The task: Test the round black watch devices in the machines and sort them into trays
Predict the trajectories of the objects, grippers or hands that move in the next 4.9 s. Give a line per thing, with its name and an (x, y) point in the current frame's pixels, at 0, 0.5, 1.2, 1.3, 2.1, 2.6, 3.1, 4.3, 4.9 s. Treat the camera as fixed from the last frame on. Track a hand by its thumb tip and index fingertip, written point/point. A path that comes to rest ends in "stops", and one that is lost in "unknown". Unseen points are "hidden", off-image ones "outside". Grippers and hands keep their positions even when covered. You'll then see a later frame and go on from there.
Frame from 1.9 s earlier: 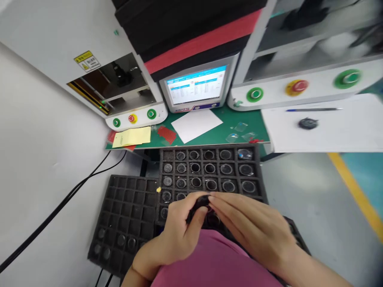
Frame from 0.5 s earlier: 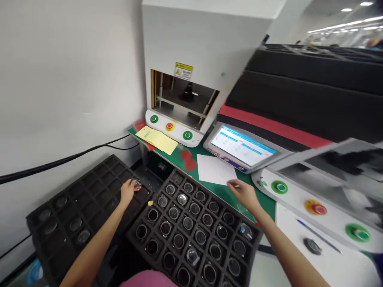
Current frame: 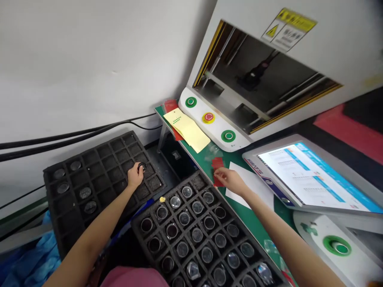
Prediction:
round black watch: (142, 167) (143, 166) (144, 166) (143, 166) (143, 166) (186, 196) outside hidden hidden
small red sticker: hidden hidden hidden hidden hidden (258, 253) outside hidden hidden
left hand: (141, 166)/(142, 165) (143, 164)/(144, 164) (144, 165)/(144, 164) (144, 164)/(144, 164) (143, 166)/(143, 165) (186, 199)/(187, 186) outside unknown
right hand: (211, 173)/(213, 173) (216, 179)/(218, 181) (214, 176)/(215, 177) (214, 176)/(216, 178) (213, 174)/(215, 177) (270, 270)/(260, 270) outside unknown

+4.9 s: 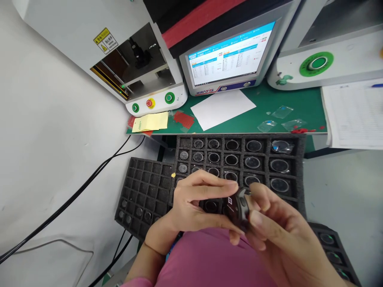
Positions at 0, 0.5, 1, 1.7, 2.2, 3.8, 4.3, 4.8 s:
round black watch: (238, 209) (231, 192) (231, 197) (226, 206) (220, 214) hidden hidden (222, 123)
round black watch: (142, 214) (142, 214) (142, 214) (142, 214) (142, 214) (142, 214) (143, 217) (149, 191)
small red sticker: (239, 195) (231, 181) (240, 190) (227, 193) hidden hidden hidden hidden
left hand: (246, 233)/(238, 187) (231, 193)/(247, 193) (235, 207)/(243, 196) (226, 205)/(244, 208) (207, 195)/(222, 224) (165, 195)/(167, 197) (144, 214)/(141, 213) (143, 190)/(151, 188)
right hand: (247, 208)/(256, 217) (264, 188)/(244, 168) (241, 190)/(229, 190) (235, 221)/(238, 184) (219, 219)/(235, 203) unknown

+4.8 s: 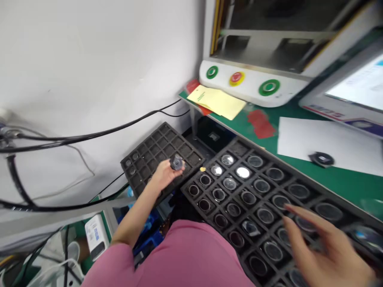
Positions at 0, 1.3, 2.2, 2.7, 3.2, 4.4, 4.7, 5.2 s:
round black watch: (176, 163) (255, 183) (227, 174) (229, 173) (264, 187) hidden hidden hidden
small red sticker: hidden hidden hidden hidden (293, 161) outside outside outside
left hand: (177, 159)/(180, 161) (236, 177)/(234, 175) (225, 179)/(228, 177) (226, 178)/(230, 174) (246, 198)/(253, 179) outside outside outside

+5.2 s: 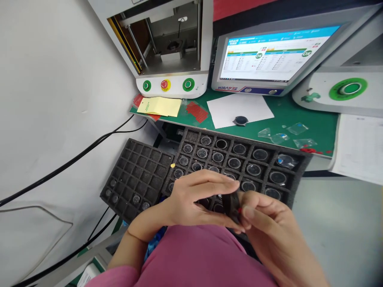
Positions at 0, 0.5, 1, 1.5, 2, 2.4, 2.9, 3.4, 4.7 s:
round black watch: (232, 204) (231, 206) (233, 192) (235, 207) (238, 217) (238, 227) (235, 224) (226, 209) hidden
round black watch: (136, 199) (136, 199) (136, 199) (136, 199) (136, 199) (136, 199) (136, 199) (136, 199) (139, 188)
small red sticker: (239, 210) (240, 195) (240, 180) hidden hidden hidden hidden hidden hidden
left hand: (245, 233)/(249, 188) (242, 232)/(249, 187) (240, 194)/(252, 186) (255, 195)/(267, 203) (255, 211)/(265, 224) (251, 214)/(260, 245) (248, 213)/(253, 243) (231, 189)/(239, 219) (140, 182)/(140, 182)
right hand: (241, 208)/(246, 225) (235, 204)/(250, 213) (253, 211)/(282, 199) (240, 215)/(243, 197) (231, 229)/(246, 201) (231, 251)/(245, 209) (240, 251)/(249, 206) (231, 231)/(233, 192) (225, 124)/(235, 125)

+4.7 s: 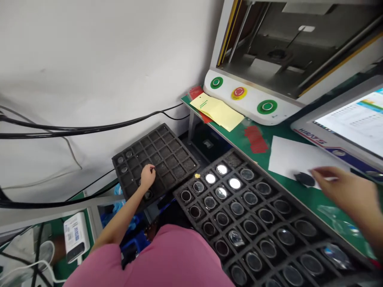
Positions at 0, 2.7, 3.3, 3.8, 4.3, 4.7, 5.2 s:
round black watch: (152, 170) (165, 174) (258, 218) (235, 200) (216, 194) (263, 231) (323, 256)
clear protective film: hidden (166, 176) (293, 240) outside hidden hidden hidden
small red sticker: hidden hidden hidden hidden (356, 244) (350, 240) (339, 233)
left hand: (157, 166)/(156, 165) (167, 175)/(165, 174) (277, 226)/(271, 222) (252, 206)/(248, 202) (223, 201)/(224, 191) (275, 247)/(270, 216) outside/(319, 235)

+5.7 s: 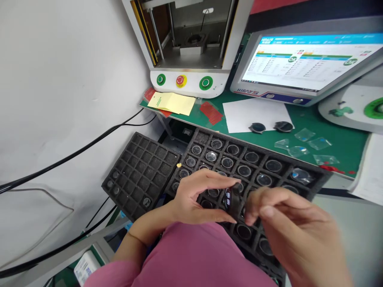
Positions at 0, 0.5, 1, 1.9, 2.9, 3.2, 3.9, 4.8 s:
round black watch: (233, 202) (242, 213) (242, 210) (239, 199) (250, 215) (252, 225) (251, 228) (240, 122)
small red sticker: (249, 188) (253, 219) (253, 218) (244, 187) (252, 204) (251, 205) (249, 210) hidden
left hand: (239, 225)/(239, 184) (245, 235)/(249, 197) (249, 239)/(258, 194) (240, 193)/(251, 204) (245, 203)/(256, 219) (252, 206)/(256, 226) (247, 207)/(249, 237) (172, 176)/(173, 178)
right hand: (254, 205)/(257, 207) (252, 215)/(257, 237) (250, 220)/(257, 239) (236, 205)/(249, 192) (239, 223)/(267, 198) (243, 227)/(249, 203) (244, 241)/(251, 207) (232, 119)/(240, 120)

